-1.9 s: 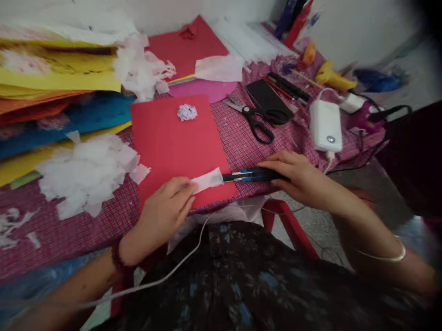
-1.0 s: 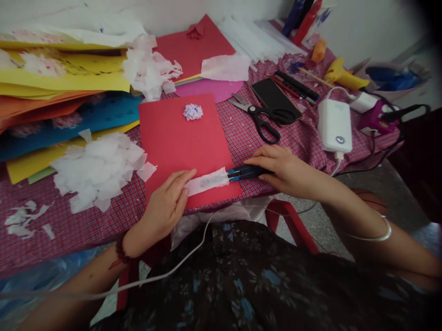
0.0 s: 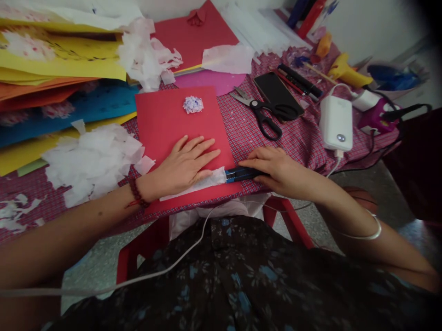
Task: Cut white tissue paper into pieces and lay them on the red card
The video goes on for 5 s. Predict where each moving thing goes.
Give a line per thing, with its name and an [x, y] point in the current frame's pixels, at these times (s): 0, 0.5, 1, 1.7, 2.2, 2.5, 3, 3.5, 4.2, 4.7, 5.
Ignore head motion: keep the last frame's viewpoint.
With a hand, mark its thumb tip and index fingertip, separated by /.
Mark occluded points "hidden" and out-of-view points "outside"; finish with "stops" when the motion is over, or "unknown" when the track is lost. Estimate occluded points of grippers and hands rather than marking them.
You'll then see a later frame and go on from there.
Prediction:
blue and black utility knife: [238, 174] [241, 184] [239, 178] [236, 179] [232, 181] [234, 190] [230, 199] [236, 194] [231, 186] [224, 181] [220, 181]
left hand: [214, 173]/[219, 152] [213, 173]/[220, 152] [212, 170]/[220, 152] [212, 177]/[220, 156] [214, 174]/[220, 151] [213, 174]/[220, 150] [207, 166]/[216, 151] [172, 187]/[170, 188] [169, 184]/[172, 184] [168, 185]/[188, 181] [165, 185]/[188, 181]
right hand: [255, 174]/[237, 168] [262, 187]/[245, 175] [253, 182]/[234, 171] [249, 181]/[229, 172] [246, 184]/[226, 175] [247, 195]/[231, 183] [251, 208]/[238, 194] [255, 205]/[244, 189] [249, 191]/[237, 179] [242, 185]/[226, 173] [237, 183]/[220, 174]

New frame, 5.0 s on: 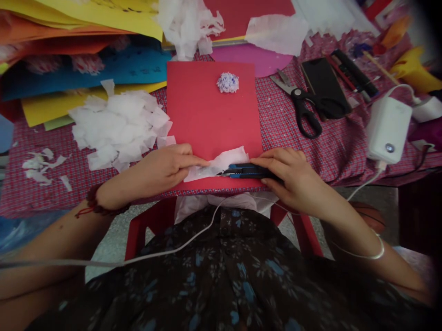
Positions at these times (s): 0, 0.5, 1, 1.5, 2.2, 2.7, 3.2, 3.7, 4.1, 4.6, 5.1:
blue and black utility knife: [245, 171] [240, 175] [240, 179] [244, 182] [230, 181] [242, 194] [275, 143] [270, 145] stops
white tissue paper strip: [216, 165] [215, 170] [215, 170] [215, 170] [215, 170] [215, 170] [229, 167] [222, 171] outside hidden hidden
white tissue paper strip: [276, 33] [276, 33] [276, 33] [276, 33] [276, 33] [276, 33] [276, 33] [276, 33] [276, 33] [280, 30] [268, 38]
left hand: [189, 165]/[211, 166] [209, 150]/[214, 141] [222, 161]/[234, 138] [224, 162]/[234, 138] [222, 158]/[235, 140] [224, 158]/[233, 138] [225, 175]/[220, 153] [206, 179]/[204, 185] [184, 6]/[176, 18] [258, 24]/[265, 30] [267, 23]/[254, 43]
right hand: [264, 176]/[247, 163] [257, 181]/[239, 169] [256, 187]/[241, 174] [260, 189]/[247, 174] [247, 188]/[234, 173] [266, 198]/[249, 184] [290, 160]/[288, 141] [284, 160]/[283, 142] stops

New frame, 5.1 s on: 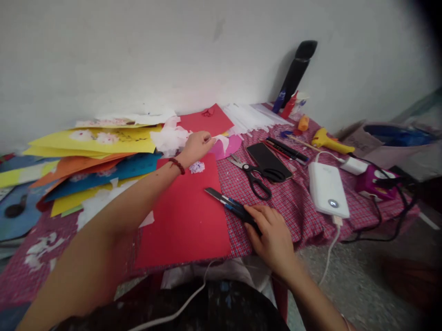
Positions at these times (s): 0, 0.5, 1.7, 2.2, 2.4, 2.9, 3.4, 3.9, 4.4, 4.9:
blue and black utility knife: [234, 207] [248, 204] [253, 204] stops
white tissue paper strip: [221, 141] [182, 213] [188, 237] [195, 242] [198, 239] [196, 237] [196, 237] [198, 235] [198, 231] [196, 229]
left hand: [213, 139]/[209, 147] [161, 229]/[164, 233] [159, 248]/[169, 240] [164, 265]/[174, 261] [162, 256]/[167, 257] [163, 249]/[160, 259] [164, 249]/[159, 261] [161, 252]/[173, 231] [179, 263]/[178, 245] [183, 273]/[183, 242]
right hand: [249, 222]/[244, 207] [248, 224]/[245, 204] [210, 239]/[198, 235] [219, 243]/[215, 244] [222, 239]/[215, 235] [215, 226]/[219, 233] [215, 224]/[222, 232] [217, 223]/[221, 228] [213, 233]/[207, 213] [204, 273]/[201, 233]

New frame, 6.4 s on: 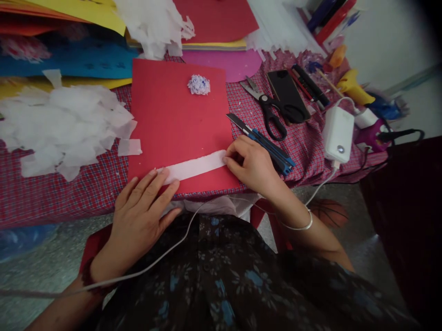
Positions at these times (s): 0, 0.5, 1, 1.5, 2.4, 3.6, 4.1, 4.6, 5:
blue and black utility knife: [262, 143] [262, 143] [262, 143] [262, 143] [261, 143] [258, 164] [259, 164] [266, 171] [266, 171]
white tissue paper strip: [193, 167] [193, 168] [196, 166] [196, 167] [203, 168] [221, 167] [212, 171] [213, 167] [199, 173]
left hand: [175, 206]/[180, 180] [169, 203]/[175, 180] [185, 176]/[185, 160] [184, 176]/[185, 156] [210, 179]/[215, 180] [221, 167]/[220, 157] [216, 180]/[236, 161] [224, 170]/[234, 151] [231, 160]/[237, 144]
right hand: [228, 158]/[228, 161] [227, 157]/[229, 160] [226, 156]/[228, 155] [229, 160]/[228, 164] [267, 157]/[267, 136] [278, 168]/[261, 157] [276, 168]/[259, 158] [282, 177]/[267, 164] [283, 177]/[269, 162]

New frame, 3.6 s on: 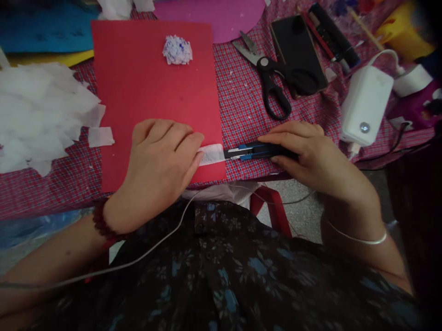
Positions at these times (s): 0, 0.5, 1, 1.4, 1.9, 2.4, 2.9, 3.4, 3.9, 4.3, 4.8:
blue and black utility knife: [252, 151] [254, 151] [261, 158] [260, 158] [249, 155] [246, 169] [246, 170] [244, 164] [234, 161] [223, 163] [230, 171]
white tissue paper strip: [207, 155] [198, 160] [198, 157] [182, 163] stops
left hand: [203, 157]/[203, 145] [201, 170]/[224, 149] [207, 161]/[221, 136] [219, 147]/[227, 128] [216, 147]/[234, 122] [219, 147]/[236, 121] [196, 150]/[209, 121] [195, 152]/[209, 127] [194, 150]/[212, 125] [196, 152]/[207, 124] [188, 145]/[202, 122]
right hand: [275, 156]/[254, 142] [273, 156]/[251, 143] [279, 166]/[262, 151] [281, 165]/[263, 149] [270, 161]/[250, 146] [268, 178]/[250, 158] [269, 177]/[252, 159] [265, 171]/[248, 154] [256, 168]/[239, 152] [247, 170]/[226, 155] [252, 178]/[234, 161]

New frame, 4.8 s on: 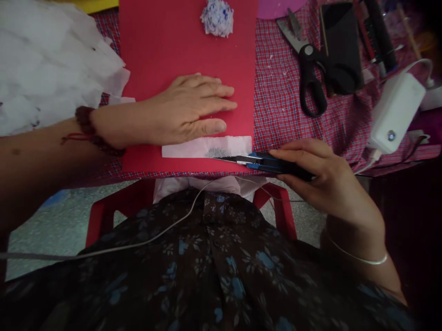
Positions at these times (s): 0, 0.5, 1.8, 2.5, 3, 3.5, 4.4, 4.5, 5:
blue and black utility knife: [262, 163] [257, 157] [247, 166] [240, 159] [220, 158] [216, 159] [211, 168] [215, 178] [285, 127]
left hand: [224, 130]/[234, 107] [213, 137]/[227, 106] [213, 137]/[228, 106] [194, 137]/[217, 104] [196, 137]/[215, 102] [211, 132]/[225, 101] [209, 131]/[222, 101] [208, 132]/[223, 102] [203, 115]/[215, 111]
right hand: [280, 173]/[266, 153] [276, 166]/[259, 146] [266, 175]/[252, 157] [260, 169]/[244, 154] [241, 168]/[221, 151] [240, 169]/[218, 152] [235, 180]/[216, 160] [237, 185]/[216, 167] [287, 151]/[294, 125]

